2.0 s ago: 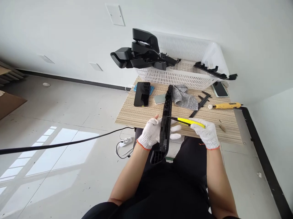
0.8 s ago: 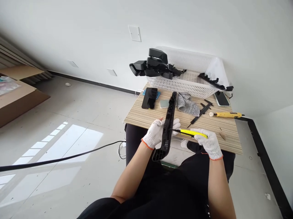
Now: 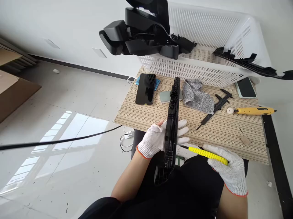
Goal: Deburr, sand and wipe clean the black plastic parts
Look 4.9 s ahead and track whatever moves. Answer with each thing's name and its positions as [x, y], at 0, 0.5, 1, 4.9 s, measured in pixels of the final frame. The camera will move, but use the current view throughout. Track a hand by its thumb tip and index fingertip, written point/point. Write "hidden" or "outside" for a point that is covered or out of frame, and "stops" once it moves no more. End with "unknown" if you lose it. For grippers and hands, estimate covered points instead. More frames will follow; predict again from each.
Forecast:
yellow utility knife: [205, 154] [208, 151] [206, 144] [207, 144]
right hand: [205, 157]/[203, 145] [207, 153]/[205, 141] [207, 150]/[204, 140] [210, 149]/[205, 143]

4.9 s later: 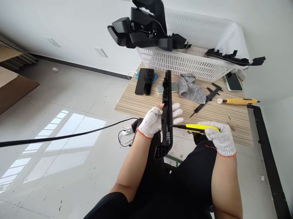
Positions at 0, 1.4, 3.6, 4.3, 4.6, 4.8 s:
yellow utility knife: [199, 128] [192, 131] [196, 122] [194, 121] [193, 123] [194, 120]
left hand: [163, 113]/[171, 103] [170, 111]/[169, 110] [168, 102]/[169, 102] [170, 104]/[172, 104] [170, 101]/[170, 105] [170, 100]/[168, 105]
right hand: [201, 131]/[197, 128] [197, 132]/[193, 127] [199, 123]/[196, 119] [197, 122]/[195, 118] stops

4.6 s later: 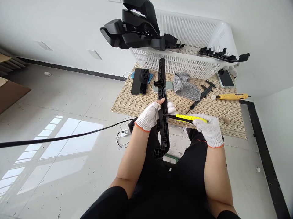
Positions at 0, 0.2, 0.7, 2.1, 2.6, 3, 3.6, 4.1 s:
long black plastic part: [163, 110] [163, 110] [165, 112] [166, 116] [175, 118] [177, 116] [177, 118] [176, 119]
yellow utility knife: [189, 119] [190, 116] [188, 118] [202, 112] [197, 110] [216, 110] [202, 114] [202, 114]
left hand: [166, 99]/[166, 103] [166, 98]/[164, 103] [168, 103]/[168, 102] [169, 102]/[167, 102] [182, 98]/[183, 95] [185, 96]/[188, 91] [184, 96]/[185, 93] [185, 92]/[183, 93]
right hand: [191, 120]/[189, 116] [191, 119]/[189, 115] [191, 119]/[189, 115] [200, 114]/[204, 108] [197, 114]/[197, 104] [215, 117]/[210, 107] [207, 121]/[200, 111] [207, 121]/[199, 111]

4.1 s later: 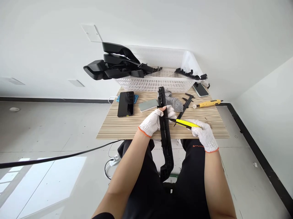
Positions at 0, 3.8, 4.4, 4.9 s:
long black plastic part: [165, 133] [163, 130] [163, 127] [160, 124]
yellow utility knife: [186, 124] [195, 120] stops
left hand: [168, 107]/[166, 108] [155, 101]/[162, 103] [165, 120]/[174, 115] [159, 119]/[172, 120]
right hand: [193, 129]/[185, 121] [167, 159]/[164, 161] [178, 142]/[169, 143] unknown

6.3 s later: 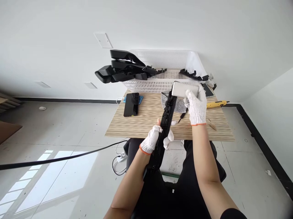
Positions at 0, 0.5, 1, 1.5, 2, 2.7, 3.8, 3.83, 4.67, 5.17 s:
long black plastic part: [163, 129] [165, 132] [163, 132] [159, 129] [158, 128] [157, 129] [157, 129] [157, 129] [159, 130] [160, 130]
green and white sanding block: [185, 90] [182, 90] [179, 88] [175, 95] [168, 95] [178, 93] [168, 93] [164, 95] [175, 85] [173, 83]
right hand: [185, 90]/[192, 80] [182, 89]/[185, 84] [183, 85]/[186, 87] [176, 96]/[179, 97] [171, 97]/[174, 98] [193, 93]/[185, 92] [173, 96]/[177, 93] [173, 96]/[177, 93] [184, 85]/[182, 96] [180, 83]/[183, 95]

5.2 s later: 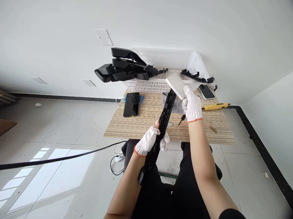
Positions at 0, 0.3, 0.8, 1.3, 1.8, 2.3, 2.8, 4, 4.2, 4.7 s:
green and white sanding block: [177, 86] [169, 90] [180, 91] [174, 93] [178, 114] [172, 118] [169, 120] stops
left hand: [161, 124]/[171, 123] [161, 123]/[171, 123] [159, 124]/[169, 122] [160, 124]/[170, 122] [156, 121]/[169, 124] [154, 118]/[171, 135] [151, 118]/[169, 137] [156, 123]/[170, 131] [158, 125]/[170, 134] [157, 125]/[168, 136]
right hand: [182, 84]/[184, 96] [180, 84]/[178, 93] [190, 90]/[188, 85] [181, 92]/[185, 86] [186, 110]/[187, 118] [177, 112]/[179, 118] [175, 113]/[177, 119] stops

